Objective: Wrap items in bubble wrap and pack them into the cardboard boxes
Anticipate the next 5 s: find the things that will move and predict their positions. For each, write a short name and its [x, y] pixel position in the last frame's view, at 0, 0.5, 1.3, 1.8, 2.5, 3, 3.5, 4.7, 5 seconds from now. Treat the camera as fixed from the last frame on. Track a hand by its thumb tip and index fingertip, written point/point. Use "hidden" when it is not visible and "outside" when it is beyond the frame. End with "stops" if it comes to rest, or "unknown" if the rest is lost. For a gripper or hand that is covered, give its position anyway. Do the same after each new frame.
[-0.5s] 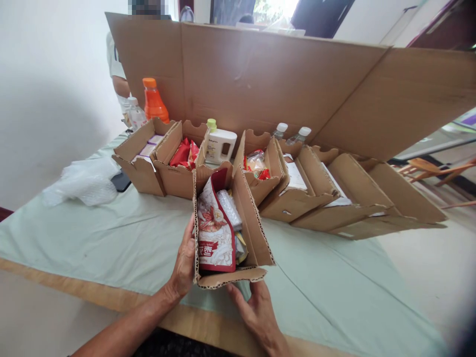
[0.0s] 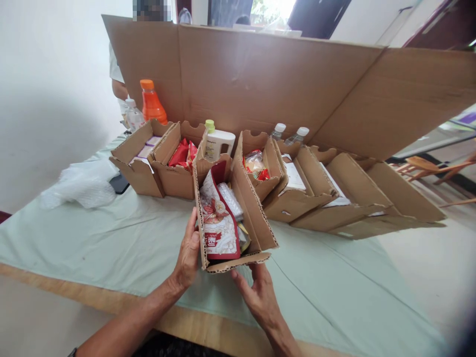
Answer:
cardboard box with maroon and white pouch: [229, 216] [221, 192] [221, 171] [223, 166] [221, 157] stops
cardboard box with red snack bags: [178, 159] [178, 159] [178, 159] [178, 159] [183, 159] [222, 265] [248, 223] [249, 212] [249, 212]
bubble wrap sheet: hidden hidden hidden hidden hidden hidden hidden [157, 235] [215, 280]
right hand: [233, 269]/[236, 252] [225, 246]/[236, 221] [227, 245]/[230, 224] [228, 245]/[226, 230] [187, 179]/[181, 179] [290, 276]/[289, 255] [264, 263]/[268, 256] [258, 272]/[256, 262] [261, 297]/[261, 266]

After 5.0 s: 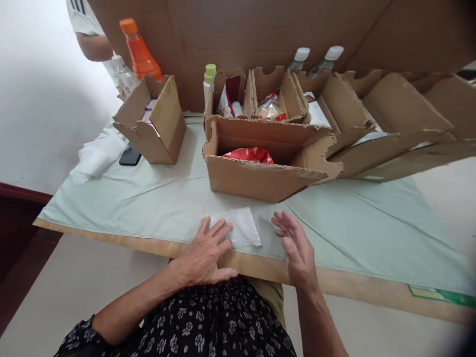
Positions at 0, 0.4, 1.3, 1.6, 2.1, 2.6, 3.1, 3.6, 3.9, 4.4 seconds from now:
bubble wrap sheet: [235, 228] [240, 226] [248, 220] [253, 224] [250, 223] [248, 221] [249, 228] [250, 239] [235, 221] [235, 223]
left hand: [237, 275]/[230, 248] [207, 232]/[206, 220] [228, 221]/[240, 215] [228, 227]/[236, 216] [215, 243]/[221, 247] [214, 215]/[210, 209] [209, 220]/[208, 221] [226, 217]/[230, 205] [231, 252]/[236, 237] [222, 238]/[226, 224]
right hand: [279, 236]/[279, 213] [271, 231]/[269, 234] [256, 228]/[249, 217] [276, 235]/[271, 222] [296, 250]/[292, 241] [285, 232]/[287, 219] [282, 246]/[284, 239] [260, 278]/[252, 265] [250, 253]/[245, 232] [250, 249]/[247, 236]

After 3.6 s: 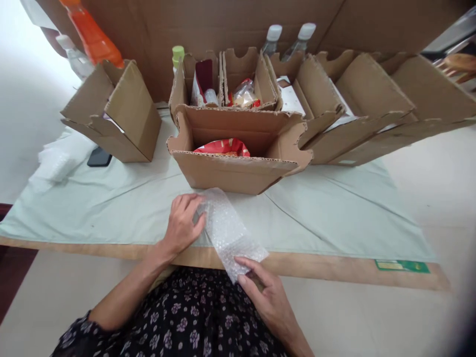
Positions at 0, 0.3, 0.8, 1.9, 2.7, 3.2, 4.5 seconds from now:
bubble wrap sheet: [229, 234] [213, 217] [215, 219] [216, 225] [210, 228] [216, 230] hidden
left hand: [205, 214]/[208, 201] [211, 250]/[215, 233] [201, 236]/[206, 221] [201, 235]/[206, 226] [200, 228]/[201, 219] [210, 241]/[215, 227] [214, 229]/[223, 222]
right hand: [240, 272]/[232, 259] [228, 249]/[223, 227] [230, 243]/[227, 231] [235, 244]/[229, 236] [224, 236]/[218, 227] [220, 244]/[216, 237] [260, 154]/[262, 161]

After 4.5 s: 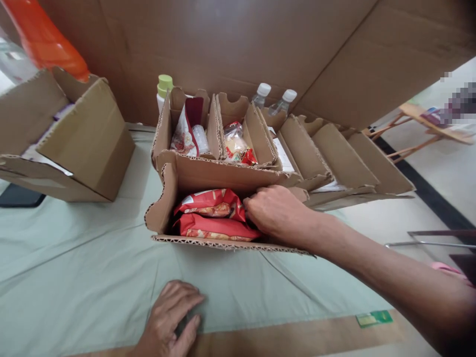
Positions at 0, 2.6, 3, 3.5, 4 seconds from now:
cardboard box with red snack bags: [231, 210] [138, 226] [112, 198] [117, 161] [116, 144]
bubble wrap sheet: hidden [157, 256] [131, 222] [127, 180] hidden
left hand: [196, 312]/[209, 302] [109, 283]/[115, 245] [66, 270]/[86, 247] [117, 224]/[96, 204] [128, 219]/[108, 192]
right hand: [250, 208]/[252, 215] [172, 308]/[177, 260] [148, 291]/[163, 234] [160, 273]/[165, 237] [161, 276]/[156, 245]

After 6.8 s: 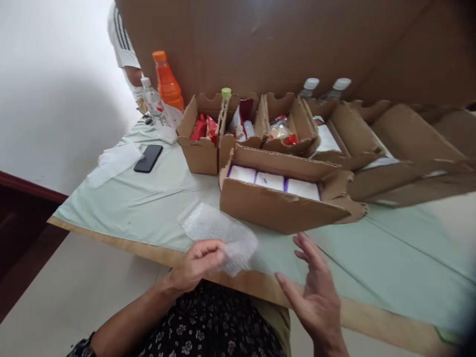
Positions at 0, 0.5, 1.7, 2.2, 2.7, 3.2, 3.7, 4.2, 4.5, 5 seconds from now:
bubble wrap sheet: [219, 236] [261, 290] [257, 244] [256, 247] [253, 247] [268, 254] [248, 247] [239, 240] stops
left hand: [221, 253]/[227, 257] [204, 243]/[208, 240] [220, 207]/[211, 184] [227, 252]/[231, 231] [200, 228]/[198, 224] [223, 239]/[223, 226] [222, 235]/[227, 217] [208, 226]/[214, 213] [222, 235]/[229, 230] [213, 228]/[217, 219]
right hand: [282, 270]/[302, 241] [299, 314]/[297, 312] [301, 225]/[302, 211] [306, 272]/[309, 252] [313, 266]/[314, 267] [322, 267]/[338, 253] [273, 254]/[269, 244] [256, 252]/[251, 244] [252, 248]/[244, 240] [277, 249]/[274, 240]

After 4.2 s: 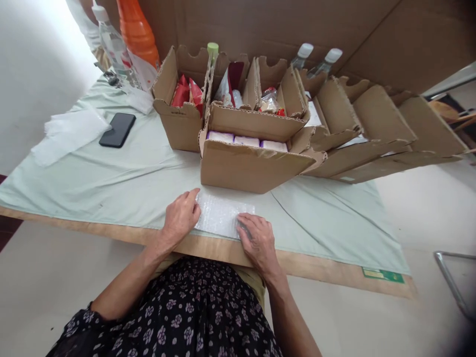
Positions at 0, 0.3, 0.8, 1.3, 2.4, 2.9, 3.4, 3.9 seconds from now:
cardboard box with white and purple packs: [253, 151] [253, 151] [253, 151] [253, 151] [253, 151] [253, 151] [253, 151] [256, 162]
bubble wrap sheet: [225, 215] [223, 218] [226, 218] [226, 220] [265, 141] [263, 141] [270, 137] [257, 155]
left hand: [193, 204]/[199, 191] [208, 212]/[215, 207] [199, 206]/[203, 197] [196, 208]/[194, 211] [238, 132]/[218, 150] unknown
right hand: [241, 225]/[235, 219] [236, 222]/[229, 215] [260, 221]/[257, 214] [251, 219]/[254, 223] [294, 142]/[294, 159] [325, 122]/[335, 124] [319, 124]/[318, 129] [287, 187]/[287, 178]

